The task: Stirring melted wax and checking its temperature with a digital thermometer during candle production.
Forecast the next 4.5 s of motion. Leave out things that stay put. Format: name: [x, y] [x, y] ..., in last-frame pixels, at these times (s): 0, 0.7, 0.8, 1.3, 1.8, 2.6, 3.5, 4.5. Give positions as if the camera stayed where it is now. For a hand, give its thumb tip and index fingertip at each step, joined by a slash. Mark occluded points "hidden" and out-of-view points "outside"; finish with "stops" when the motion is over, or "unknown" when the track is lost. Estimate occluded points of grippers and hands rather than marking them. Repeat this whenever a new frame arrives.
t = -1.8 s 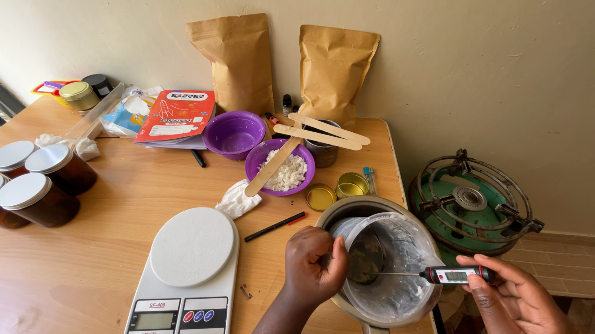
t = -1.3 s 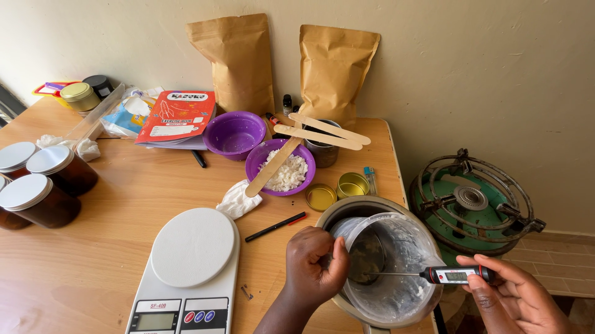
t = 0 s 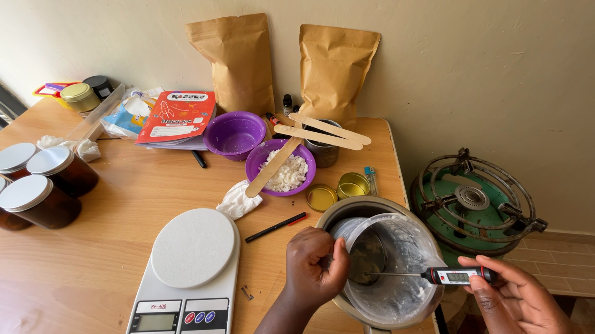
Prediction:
digital probe thermometer: [456, 276] [456, 276] [456, 277] [456, 277] [454, 277] [457, 278] [509, 290] [452, 172]
left hand: [342, 239]/[321, 266] [342, 239]/[320, 266] [342, 239]/[320, 266] [342, 239]/[320, 267] [342, 239]/[321, 266] [343, 239]/[321, 267] [341, 238]/[321, 265] [332, 231]/[315, 261]
right hand: [472, 280]/[475, 256] [472, 277]/[476, 256] [472, 278]/[475, 256] [472, 281]/[475, 256] [471, 282]/[474, 257] [476, 284]/[478, 257] [533, 295]/[540, 274] [465, 174]/[467, 170]

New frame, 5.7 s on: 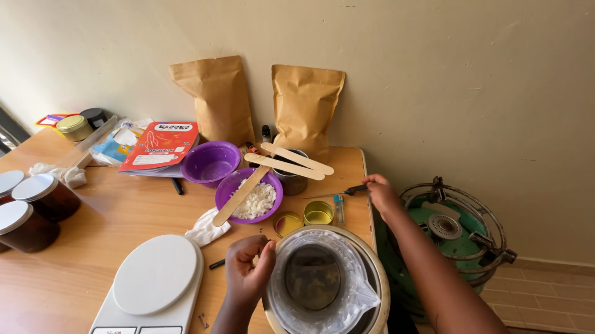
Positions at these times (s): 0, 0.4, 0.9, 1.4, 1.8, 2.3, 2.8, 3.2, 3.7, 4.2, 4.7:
digital probe thermometer: [357, 189] [341, 190] stops
blue lighter: [339, 207] [339, 207] [339, 207] [339, 207] [339, 207] [339, 207] [339, 206] [358, 205] [492, 203] [509, 235] [527, 271]
left hand: [273, 242]/[258, 269] [258, 248]/[250, 276] [263, 251]/[251, 280] [261, 252]/[258, 277] stops
right hand: [370, 185]/[362, 183] [373, 196]/[376, 187] [435, 275]/[446, 279] [445, 247]/[436, 251] [434, 244]/[438, 249] [414, 269]/[427, 267] [337, 216]/[352, 209] [365, 212]/[367, 212] [482, 206]/[475, 204] [456, 205]/[470, 227] [557, 260]/[511, 258]

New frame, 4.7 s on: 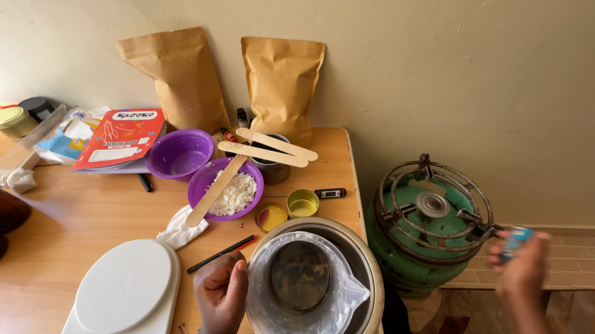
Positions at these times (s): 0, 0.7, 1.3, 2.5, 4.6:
clear plastic measuring jug: [303, 282] [301, 285] [300, 285] [301, 289] [303, 297]
blue lighter: [514, 243] [429, 247] [425, 251] [423, 242] [461, 264]
right hand: [545, 233]/[500, 233] [418, 241]/[427, 274] [423, 248]/[427, 257] [416, 240]/[420, 263] [469, 253]/[447, 246]

